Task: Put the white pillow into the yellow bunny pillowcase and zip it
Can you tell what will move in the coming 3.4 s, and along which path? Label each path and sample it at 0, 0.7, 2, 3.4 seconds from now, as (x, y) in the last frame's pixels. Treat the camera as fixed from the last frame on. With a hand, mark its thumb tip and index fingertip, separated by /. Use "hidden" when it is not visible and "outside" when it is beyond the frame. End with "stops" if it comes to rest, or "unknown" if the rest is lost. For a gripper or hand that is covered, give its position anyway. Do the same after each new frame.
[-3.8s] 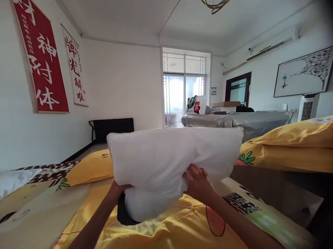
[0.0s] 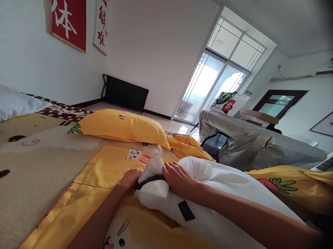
white pillow: (219, 194) (220, 197) (245, 211) (265, 202)
yellow bunny pillowcase: (125, 214) (134, 220) outside (160, 216)
left hand: (141, 178)/(142, 179) (148, 161)/(146, 165) (177, 223)/(154, 222) outside/(224, 243)
right hand: (169, 179)/(164, 174) (154, 189)/(153, 187) (157, 183)/(154, 171) (204, 194)/(191, 189)

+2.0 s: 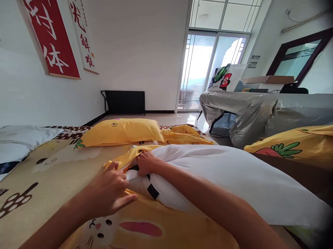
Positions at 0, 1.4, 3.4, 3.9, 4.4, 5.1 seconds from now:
white pillow: (221, 181) (220, 167) hidden (219, 176) (224, 175) (217, 183)
yellow bunny pillowcase: (133, 218) (127, 194) (131, 178) (148, 168) (149, 165) (142, 177)
left hand: (137, 195)/(122, 197) (179, 208)/(177, 205) (151, 147)/(155, 145) (141, 187)/(132, 201) (165, 178)/(161, 185) (200, 208)/(194, 220)
right hand: (140, 172)/(139, 163) (170, 172)/(160, 171) unknown

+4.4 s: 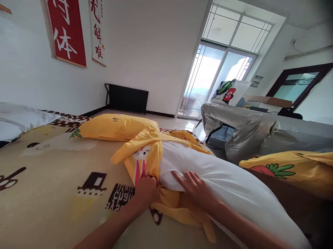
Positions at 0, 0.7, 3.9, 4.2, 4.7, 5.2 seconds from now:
white pillow: (221, 187) (214, 193) (192, 185) (199, 195) (207, 203) (213, 202)
yellow bunny pillowcase: (146, 166) (139, 177) (126, 188) (126, 191) (125, 201) (133, 189)
left hand: (160, 181)/(155, 188) (195, 218)/(188, 229) (95, 189)/(103, 184) (109, 203)/(110, 196) (105, 221)/(105, 207) (115, 201)/(112, 190)
right hand: (188, 183)/(173, 172) (166, 185)/(166, 186) (118, 138)/(118, 136) (117, 159)/(121, 161) (156, 165)/(162, 172) (195, 220)/(177, 199)

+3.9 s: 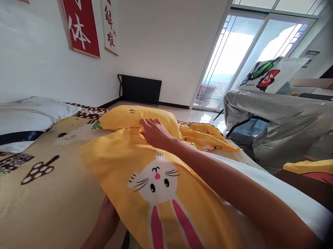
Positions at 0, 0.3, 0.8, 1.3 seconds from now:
white pillow: (245, 197) (253, 211) (267, 223) (278, 224)
yellow bunny pillowcase: (153, 187) (155, 192) (153, 201) (161, 189)
left hand: (123, 186)/(128, 179) (139, 203)/(137, 193) (136, 221)/(133, 203) (145, 202)/(139, 187)
right hand: (142, 131)/(141, 130) (144, 156)/(148, 158) (187, 164)/(194, 173) (244, 238)/(222, 211)

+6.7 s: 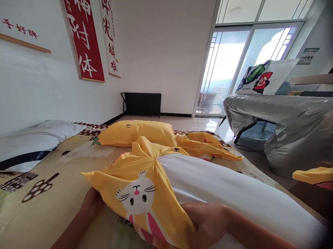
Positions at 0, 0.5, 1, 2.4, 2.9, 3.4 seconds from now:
white pillow: (224, 194) (220, 191) (230, 206) (246, 210) (242, 217) (225, 206)
yellow bunny pillowcase: (143, 194) (142, 189) hidden hidden (169, 180) (154, 179)
left hand: (107, 179)/(108, 177) (132, 199)/(132, 190) unknown
right hand: outside outside/(171, 244) (187, 164)/(185, 160) (194, 159)/(196, 167) (194, 152)/(197, 163) (184, 160)/(189, 169)

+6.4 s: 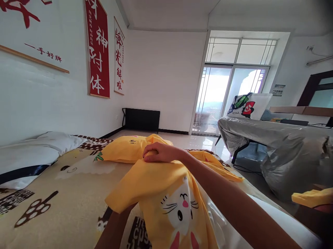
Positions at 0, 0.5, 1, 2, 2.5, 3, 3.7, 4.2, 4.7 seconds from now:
white pillow: hidden (198, 197) (197, 204) (218, 221) (212, 221) (212, 219) (218, 218) (218, 218) hidden
yellow bunny pillowcase: (166, 201) (161, 196) (165, 194) (174, 193) (177, 192) (175, 190) (177, 194) (180, 197) (184, 203)
right hand: (144, 160)/(142, 162) (141, 148)/(144, 154) (147, 156)/(148, 158) (157, 141)/(156, 144) (155, 138)/(159, 146) (161, 140)/(165, 142) (175, 190)/(188, 202) (175, 159)/(178, 164) unknown

